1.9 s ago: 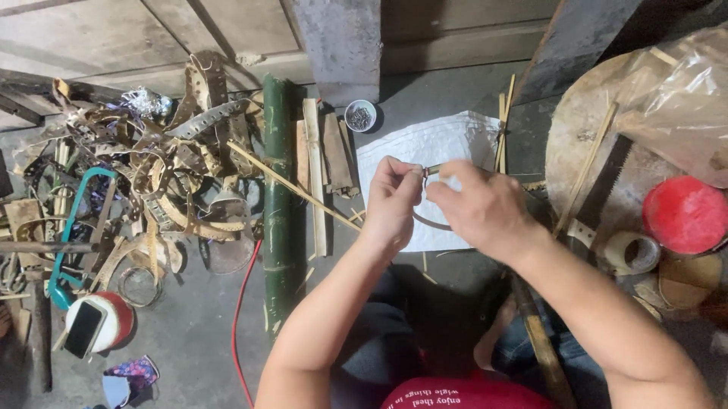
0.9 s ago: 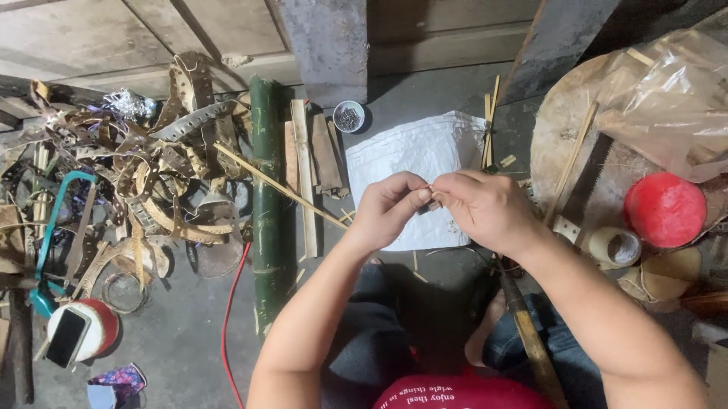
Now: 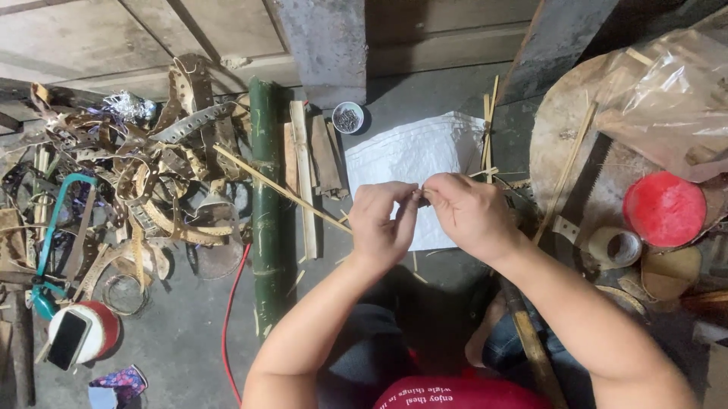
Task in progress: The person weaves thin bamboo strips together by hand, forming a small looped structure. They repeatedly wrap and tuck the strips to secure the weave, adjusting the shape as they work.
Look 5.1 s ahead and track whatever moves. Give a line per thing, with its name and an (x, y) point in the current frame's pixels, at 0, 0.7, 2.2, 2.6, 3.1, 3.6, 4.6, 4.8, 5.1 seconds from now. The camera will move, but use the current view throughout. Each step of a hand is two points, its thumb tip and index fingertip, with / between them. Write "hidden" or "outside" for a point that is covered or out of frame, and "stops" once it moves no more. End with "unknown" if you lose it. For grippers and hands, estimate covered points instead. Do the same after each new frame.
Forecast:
looped green bamboo strip: (421, 200) (418, 190) (431, 194) (437, 202) (442, 202) (441, 203) (434, 188) (433, 185) (429, 181)
thin copper-colored binding strip: (421, 192) (427, 194) (438, 230) (438, 238) (441, 245) (441, 242) (409, 200) (405, 206) (403, 223)
left hand: (411, 193)/(419, 191) (428, 211)/(439, 210) (441, 240)/(421, 243) (444, 251)/(428, 248) (451, 258)/(431, 242) (445, 257)/(436, 236) (382, 180)/(397, 186) (387, 182)/(398, 188) (375, 180)/(387, 185)
right hand: (428, 185)/(426, 192) (430, 176)/(427, 184) (436, 211)/(444, 213) (434, 229)/(433, 221) (447, 239)/(459, 249) (445, 238)/(455, 250) (434, 209)/(432, 212) (422, 226)/(421, 229) (415, 242)/(418, 246)

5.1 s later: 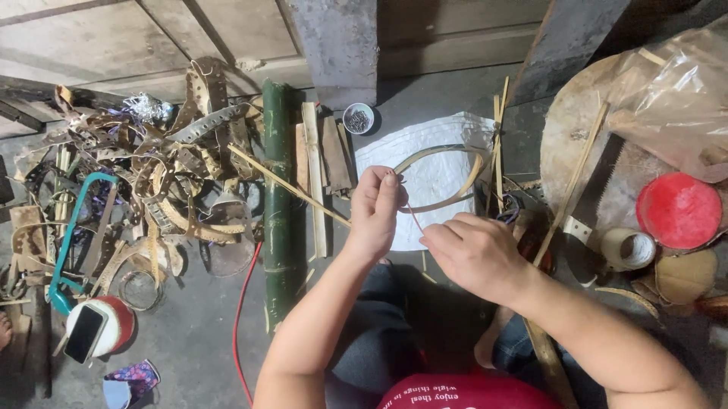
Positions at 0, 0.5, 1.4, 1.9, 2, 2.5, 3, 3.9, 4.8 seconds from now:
looped green bamboo strip: (441, 177) (438, 176) (455, 199) (453, 209) (453, 210) (442, 223) (449, 193) (483, 206) (488, 217)
thin copper-colored binding strip: (415, 218) (415, 216) (442, 198) (427, 203) (427, 204) (447, 258) (451, 233) (457, 201) hidden
left hand: (387, 176)/(399, 181) (384, 173)/(397, 178) (436, 219)/(438, 207) (433, 229)/(435, 229) (434, 229)/(435, 229) (449, 269)/(440, 256) (469, 239)/(446, 233) (464, 230)/(456, 220) (477, 223)/(469, 211)
right hand: (427, 236)/(430, 240) (433, 237)/(436, 242) (442, 171)/(476, 175) (412, 170)/(431, 178) (410, 170)/(431, 180) (478, 245)/(484, 278) (486, 191)/(500, 225) (423, 135)/(431, 161) (451, 213)/(456, 222)

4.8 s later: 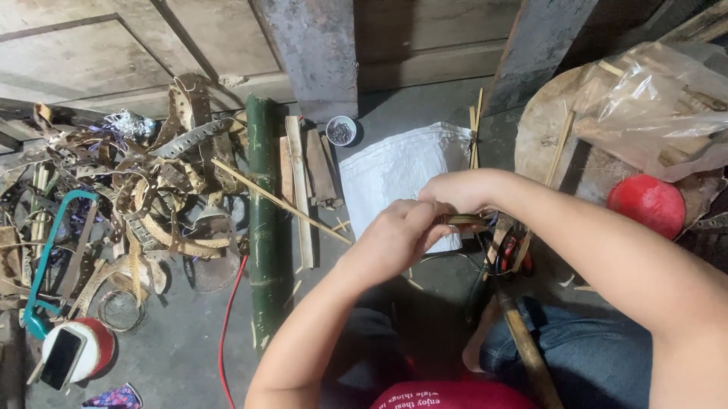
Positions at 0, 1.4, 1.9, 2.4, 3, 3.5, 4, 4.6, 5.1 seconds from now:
looped green bamboo strip: (462, 219) (434, 179) (429, 208) (439, 198) (445, 201) (422, 185) (442, 182) (447, 184) (450, 206)
thin copper-colored binding strip: hidden (411, 194) hidden hidden (431, 204) (415, 193) (399, 182) (393, 182) (407, 201)
left hand: (452, 225)/(445, 215) (399, 179)/(404, 176) (439, 204)/(433, 200) (439, 213)/(434, 204) (436, 213)/(424, 198) (395, 182)/(400, 174) (386, 170)/(392, 163) (379, 183)/(394, 162) (391, 199)/(403, 175)
right hand: (430, 219)/(435, 227) (445, 211)/(428, 223) (422, 183)/(415, 199) (410, 147)/(399, 161) (403, 145)/(398, 159) (439, 134)/(430, 116) (414, 189)/(403, 180) (421, 196)/(412, 193) (417, 230)/(419, 228)

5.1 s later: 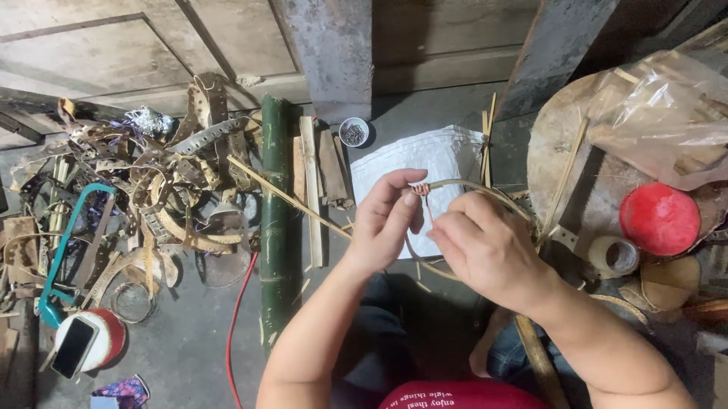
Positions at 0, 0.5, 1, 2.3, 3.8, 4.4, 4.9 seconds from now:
looped green bamboo strip: (466, 204) (450, 273) (482, 217) (494, 213) (495, 210) (498, 208) (501, 215)
thin copper-colored binding strip: (424, 199) (432, 217) hidden (444, 245) (459, 244) (449, 261) (448, 268)
left hand: (408, 196)/(420, 174) (426, 215)/(453, 204) (438, 208)/(432, 198) (422, 241)/(441, 212) (449, 253)/(457, 224) (432, 270)/(442, 242) (431, 277)/(438, 256)
right hand: (434, 227)/(436, 225) (450, 259)/(458, 263) (430, 262)/(447, 263) (476, 268)/(472, 265) (494, 253)/(491, 248) (472, 261)/(454, 252) (466, 269)/(447, 254)

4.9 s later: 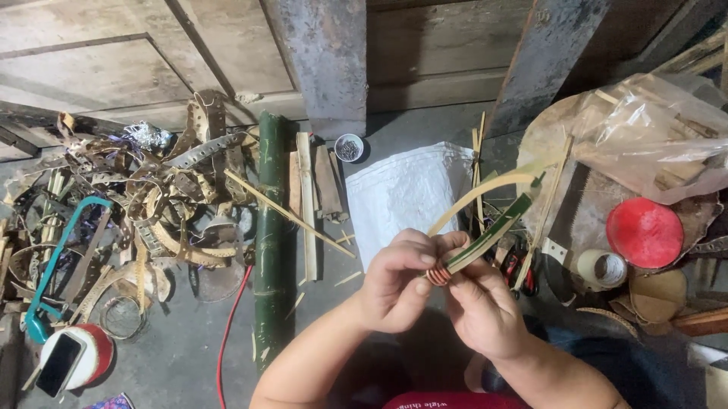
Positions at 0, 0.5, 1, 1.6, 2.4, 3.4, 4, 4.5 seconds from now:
looped green bamboo strip: (487, 224) (496, 229) (498, 229) (494, 227) (475, 206) (459, 202) (437, 187) (424, 186)
thin copper-colored binding strip: (438, 275) (444, 274) (446, 276) (448, 269) (445, 241) (441, 254) (432, 260) (429, 260)
left hand: (422, 283)/(428, 262) (428, 280)/(439, 266) (431, 284)/(436, 272) (433, 280)/(429, 275) (435, 254)/(438, 224) (450, 273)/(439, 265) (437, 280)/(423, 274) (436, 272)/(435, 273)
right hand: (455, 276)/(437, 262) (454, 278)/(438, 265) (460, 280)/(446, 258) (462, 282)/(451, 249) (468, 276)/(458, 272) (460, 246)/(453, 256) (463, 269)/(453, 280) (438, 269)/(444, 272)

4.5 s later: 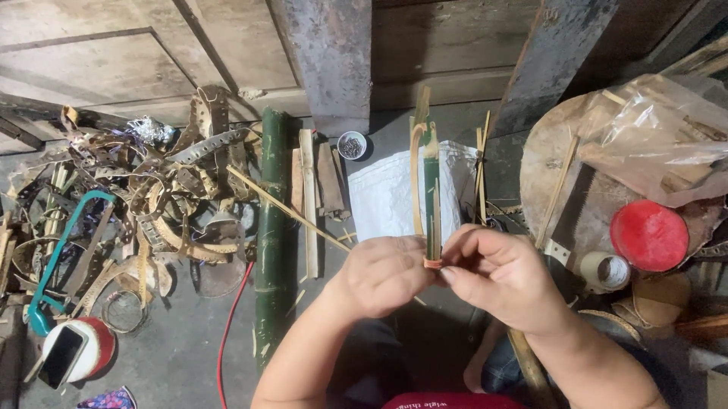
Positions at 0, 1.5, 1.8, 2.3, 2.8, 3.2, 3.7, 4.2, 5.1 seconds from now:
looped green bamboo strip: (429, 187) (440, 190) (441, 191) (424, 182) (458, 192) (446, 185) (468, 194) (476, 199) (466, 179)
thin copper-colored binding strip: (432, 262) (430, 238) (428, 243) (432, 258) (438, 264) (442, 261) (447, 262) (450, 257) (444, 231)
left hand: (440, 275)/(439, 276) (419, 253)/(412, 244) (421, 254)/(415, 248) (433, 270)/(434, 274) (442, 276)/(442, 276) (444, 278)/(442, 278) (445, 285)/(437, 279) (443, 279)/(435, 270) (441, 243)/(436, 238)
right hand: (441, 272)/(447, 275) (462, 257)/(454, 249) (459, 253)/(454, 251) (453, 247)/(450, 255) (448, 262)/(442, 272) (455, 267)/(444, 275) (456, 269)/(451, 270) (461, 271)/(464, 267) (447, 231)/(445, 242)

